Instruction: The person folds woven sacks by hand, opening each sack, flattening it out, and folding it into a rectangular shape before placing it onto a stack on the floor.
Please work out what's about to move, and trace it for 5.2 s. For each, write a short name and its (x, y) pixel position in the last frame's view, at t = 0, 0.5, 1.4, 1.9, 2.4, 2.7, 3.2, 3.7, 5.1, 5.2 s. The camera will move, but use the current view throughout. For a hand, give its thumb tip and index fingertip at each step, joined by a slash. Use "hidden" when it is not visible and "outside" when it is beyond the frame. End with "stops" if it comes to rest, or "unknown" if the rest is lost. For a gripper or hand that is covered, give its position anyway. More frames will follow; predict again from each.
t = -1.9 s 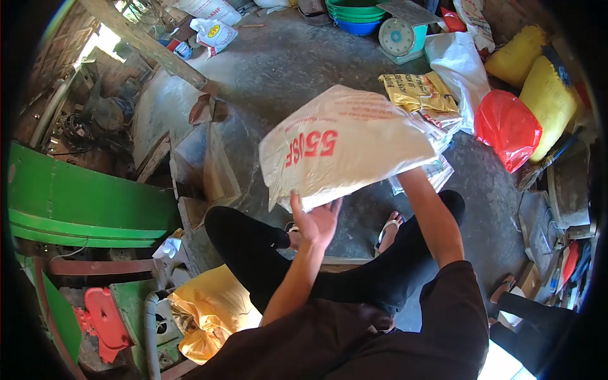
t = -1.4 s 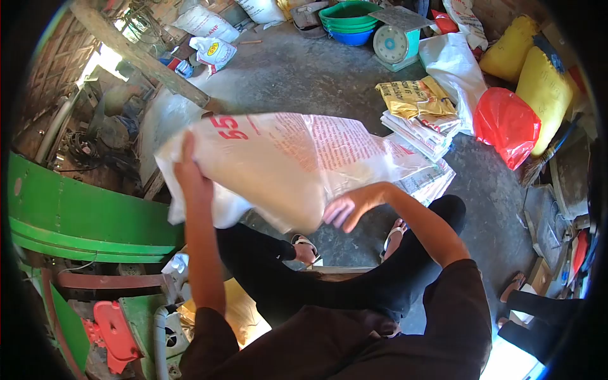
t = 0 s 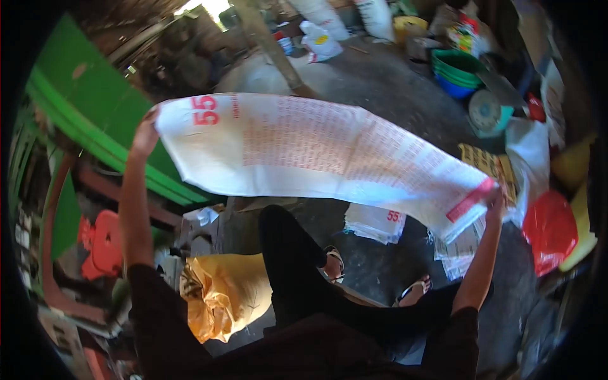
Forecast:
white woven sack with red print: (328, 155) (351, 166) (370, 180) (391, 188) (395, 195) (410, 206) (434, 214) (444, 226) (400, 199) (384, 191)
left hand: (155, 109)/(163, 104) (179, 121)/(182, 118) (334, 154)/(333, 148) (405, 203)/(403, 195) (407, 209)/(410, 198) (380, 197)/(382, 173) (375, 217)/(383, 200) (361, 262)/(367, 256) (298, 167)/(300, 166) (286, 163)/(286, 162)
right hand: (501, 186)/(499, 183) (526, 195)/(529, 192) (422, 187)/(422, 180) (407, 202)/(407, 192) (411, 202)/(411, 192) (437, 194)/(435, 189) (482, 193)/(481, 188) (514, 186)/(512, 182) (477, 178)/(476, 169) (458, 184)/(458, 180)

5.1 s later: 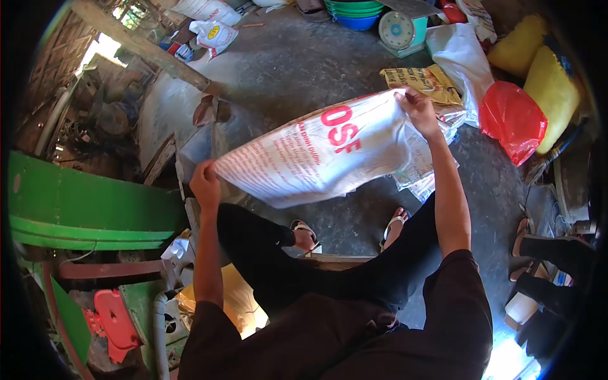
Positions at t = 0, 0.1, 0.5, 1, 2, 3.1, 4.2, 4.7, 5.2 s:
white woven sack with red print: (318, 152) (300, 151) (264, 188) (292, 179) (249, 183) (340, 146) (333, 159) (341, 159) (363, 180)
left hand: (211, 168)/(212, 166) (200, 169)/(201, 168) (191, 232)/(194, 228) (239, 219)/(239, 214) (213, 253)/(214, 250) (328, 148)/(322, 138) (319, 172)/(318, 149) (301, 185)/(297, 173) (322, 230)/(319, 222)
right hand: (396, 95)/(393, 87) (378, 109)/(377, 105) (342, 178)/(341, 174) (331, 151)/(334, 146) (306, 195)/(307, 188) (347, 136)/(350, 133) (346, 138)/(346, 137) (361, 118)/(361, 123) (360, 119)/(360, 126)

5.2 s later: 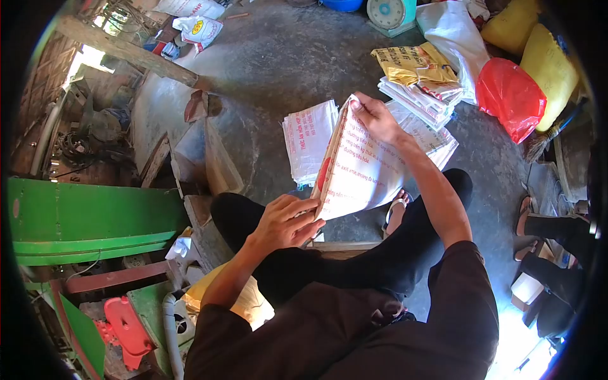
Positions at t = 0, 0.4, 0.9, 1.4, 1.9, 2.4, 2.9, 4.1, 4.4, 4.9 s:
white woven sack with red print: (359, 166) (357, 166) (345, 141) (335, 178) (354, 147) (348, 140) (276, 175) (270, 205) (278, 184) (308, 156)
left hand: (319, 222)/(315, 215) (321, 224)/(315, 221) (292, 175)/(286, 166) (316, 154)/(317, 148) (302, 174)/(299, 167) (301, 160)/(285, 148) (216, 190)/(213, 183) (200, 213)/(207, 213) (206, 205)/(210, 198) (279, 183)/(287, 176)
right hand: (351, 103)/(352, 110) (350, 102)/(351, 111) (369, 87)/(365, 100) (322, 162)/(317, 135) (366, 94)/(365, 92) (381, 73)/(391, 79) (319, 142)/(327, 132) (303, 165)/(312, 174) (322, 144)/(325, 151) (373, 108)/(357, 113)

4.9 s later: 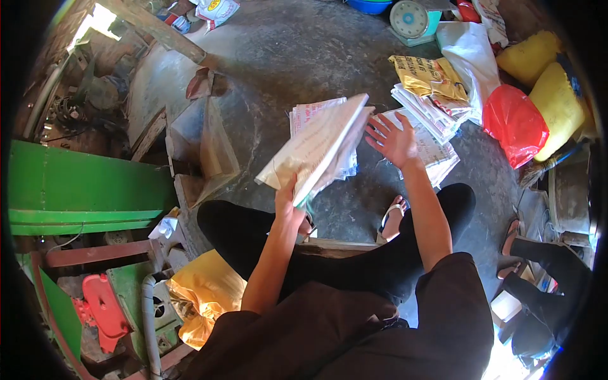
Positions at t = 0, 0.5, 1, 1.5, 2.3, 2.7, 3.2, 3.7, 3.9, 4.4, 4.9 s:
white woven sack with red print: (318, 150) (312, 115) (323, 129) stops
white woven sack with green logo: (427, 150) (427, 150) (414, 142) (420, 128) (379, 127) (369, 128) (367, 123) (364, 129) (365, 129) (382, 130) (391, 100)
left hand: (291, 173)/(300, 167) (313, 150)/(312, 149) (352, 202)/(351, 197) (369, 189)/(371, 181) outside outside (397, 379)/outside (398, 303)/(404, 314) (373, 179)/(357, 152) (332, 141)/(336, 133) (438, 193)/(449, 192)
right hand: (397, 113)/(379, 116) (398, 122)/(392, 120) (417, 166)/(412, 171) (421, 141)/(417, 144) (395, 119)/(390, 115) (364, 137)/(365, 132) (366, 136)/(375, 127) (375, 122)/(377, 127) (373, 129)/(372, 131) (370, 138)/(393, 140) (385, 115)/(369, 112)

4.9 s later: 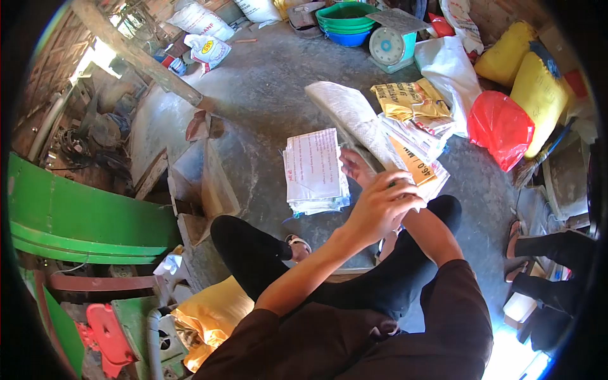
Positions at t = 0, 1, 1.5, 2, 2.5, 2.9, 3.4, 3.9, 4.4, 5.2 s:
white woven sack with green logo: (361, 128) (317, 149) (320, 169) stops
left hand: (410, 204)/(420, 201) (269, 185)/(279, 171) (303, 200)/(300, 196) (331, 217)/(320, 203) (323, 205)/(309, 193) (319, 206)/(308, 193) (303, 197)/(306, 193) (311, 198)/(313, 196) (298, 199)/(306, 200) (312, 202)/(316, 197)
right hand: (363, 143)/(349, 143) (361, 164)/(343, 158) (328, 199)/(339, 202) (326, 178)/(324, 178) (320, 193)/(320, 194) (318, 197)/(321, 191) (324, 179)/(319, 179) (326, 188)/(318, 190) (334, 173)/(332, 161) (326, 201)/(321, 191)

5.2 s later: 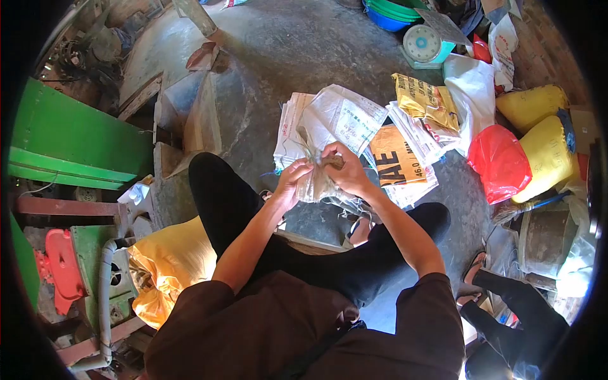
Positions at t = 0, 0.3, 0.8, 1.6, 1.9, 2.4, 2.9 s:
white woven sack with green logo: (333, 136) (333, 137) (331, 135) (333, 137) (331, 138) (318, 163) (224, 136)
left hand: (310, 164)/(314, 160) (309, 164)/(310, 157) (306, 159)/(308, 154) (311, 165)/(310, 158) (305, 165)/(301, 165) (226, 138)/(234, 136) unknown
right hand: (326, 168)/(324, 156) (330, 160)/(324, 150) (322, 162)/(326, 144) (327, 158)/(326, 149) (308, 185)/(307, 156) (385, 115)/(379, 121) (385, 121)/(358, 129)

